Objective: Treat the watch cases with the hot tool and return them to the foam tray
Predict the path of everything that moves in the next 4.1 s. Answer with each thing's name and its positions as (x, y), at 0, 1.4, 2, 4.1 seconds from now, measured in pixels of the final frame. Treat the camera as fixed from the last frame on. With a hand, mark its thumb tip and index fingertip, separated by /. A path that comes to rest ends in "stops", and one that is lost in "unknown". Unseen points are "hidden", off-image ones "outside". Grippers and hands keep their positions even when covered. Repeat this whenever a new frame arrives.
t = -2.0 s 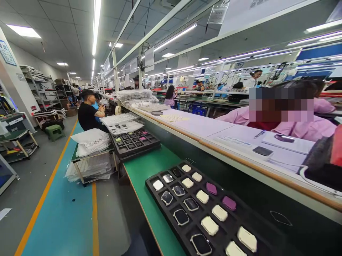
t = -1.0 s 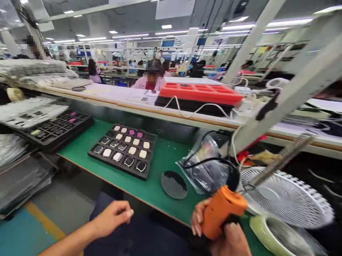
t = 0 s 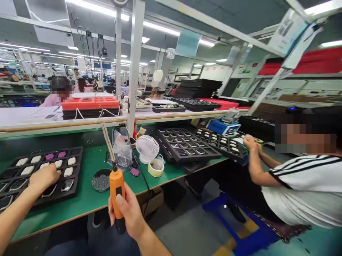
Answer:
orange electric tool: (118, 199) (107, 157) (98, 162) (92, 169)
right hand: (116, 195)/(109, 194) (110, 159)/(102, 158) (98, 161)/(98, 161) (91, 169)/(94, 164)

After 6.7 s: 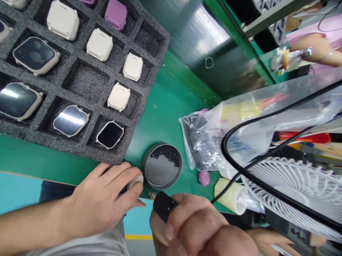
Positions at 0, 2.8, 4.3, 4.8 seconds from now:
orange electric tool: (206, 243) (200, 244) hidden (217, 249)
left hand: (139, 196)/(142, 183) (137, 193)/(138, 182) (136, 195)/(143, 186) (129, 191)/(143, 185)
right hand: outside outside/(174, 236) unknown

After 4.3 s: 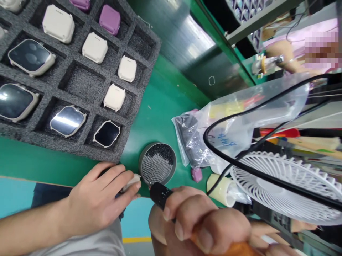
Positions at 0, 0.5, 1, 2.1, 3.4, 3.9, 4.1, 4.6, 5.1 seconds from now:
orange electric tool: hidden (206, 232) (197, 227) (218, 231) hidden hidden hidden outside hidden
cream smartwatch case: (132, 183) (132, 183) (132, 181) (133, 183) (134, 182) (127, 193) (84, 118) hidden hidden
cream smartwatch case: (114, 97) (114, 97) (114, 97) (114, 97) (114, 97) (114, 97) (114, 97) (114, 97) (120, 130)
left hand: (133, 193)/(140, 183) (127, 189)/(140, 183) (129, 189)/(138, 184) (131, 195)/(139, 185) (134, 196)/(140, 184) (130, 205)/(129, 189) (89, 123)/(86, 107) (107, 93)/(101, 89) (122, 109)/(114, 97)

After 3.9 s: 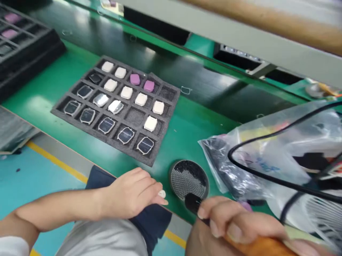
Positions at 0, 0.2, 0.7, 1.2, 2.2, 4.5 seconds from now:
orange electric tool: (259, 245) (279, 254) outside outside (308, 255) (214, 214)
cream smartwatch case: (160, 193) (143, 132) hidden hidden (136, 117) (136, 117)
cream smartwatch case: (151, 123) (151, 123) (151, 123) (154, 144) (162, 190) (162, 193)
left hand: (163, 203)/(163, 189) (146, 134)/(142, 128) (150, 122)/(145, 120) (158, 132)/(153, 124) (156, 200)/(168, 194) (160, 199)/(169, 197)

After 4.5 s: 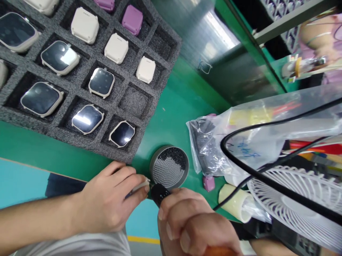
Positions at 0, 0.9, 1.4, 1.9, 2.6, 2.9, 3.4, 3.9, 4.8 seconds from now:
orange electric tool: (214, 247) outside outside outside outside outside outside outside outside
left hand: (137, 195)/(148, 190) (138, 200)/(148, 188) (143, 199)/(150, 190) (144, 197)/(148, 188) (142, 201)/(149, 189) (141, 197)/(145, 188) (140, 195)/(152, 191) (138, 192)/(151, 191) (140, 199)/(151, 190)
right hand: outside/(186, 249) outside/(273, 245) outside unknown

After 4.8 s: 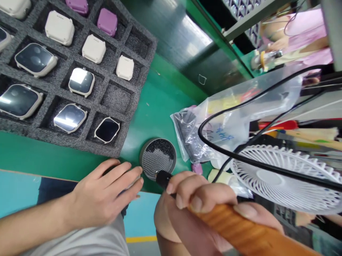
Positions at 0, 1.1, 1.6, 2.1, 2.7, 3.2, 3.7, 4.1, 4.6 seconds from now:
orange electric tool: (230, 226) (211, 221) (196, 218) (237, 246) outside outside outside (273, 242) (237, 211)
cream smartwatch case: (134, 181) (134, 178) (133, 178) (132, 178) (121, 99) (118, 99) (114, 98) stops
cream smartwatch case: (125, 68) (125, 68) (125, 68) (125, 68) (125, 68) (127, 124) (129, 187) (130, 174) (131, 173)
left hand: (132, 192)/(141, 181) (134, 191)/(140, 181) (128, 185)/(139, 180) (131, 189)/(140, 181) (124, 87)/(116, 85) (137, 76)/(132, 60) (115, 195)/(139, 181) (125, 181)/(139, 176) (125, 183)/(138, 176)
right hand: outside/(247, 218) outside/(207, 220) (201, 234)/(170, 220) (246, 246)/(237, 220) outside/(272, 238) unknown

